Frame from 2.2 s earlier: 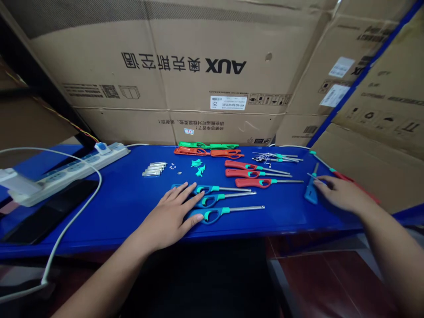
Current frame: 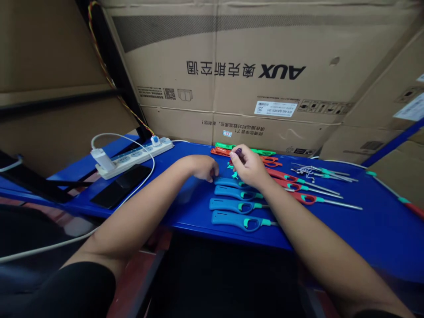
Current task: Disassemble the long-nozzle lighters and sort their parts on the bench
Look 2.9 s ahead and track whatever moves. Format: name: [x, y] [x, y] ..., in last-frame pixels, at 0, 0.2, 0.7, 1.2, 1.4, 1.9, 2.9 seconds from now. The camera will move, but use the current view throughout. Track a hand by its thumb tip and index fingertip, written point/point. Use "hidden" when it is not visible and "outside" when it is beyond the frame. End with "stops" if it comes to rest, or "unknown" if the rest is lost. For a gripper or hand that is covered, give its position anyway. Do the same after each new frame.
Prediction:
small dark-handled screwdriver: [239, 156] [234, 166] [227, 190] hidden hidden hidden hidden
left hand: [210, 182]/[217, 178] [208, 185]/[216, 180] [220, 233]/[214, 214] [220, 229]/[216, 217] [219, 228]/[217, 216] [220, 229]/[217, 216] [222, 232]/[221, 213]
right hand: [230, 154]/[232, 156] [228, 167]/[228, 165] [223, 196]/[220, 195] [215, 209]/[221, 210] [219, 210]/[213, 208] [212, 210]/[216, 211] [214, 209]/[209, 202]

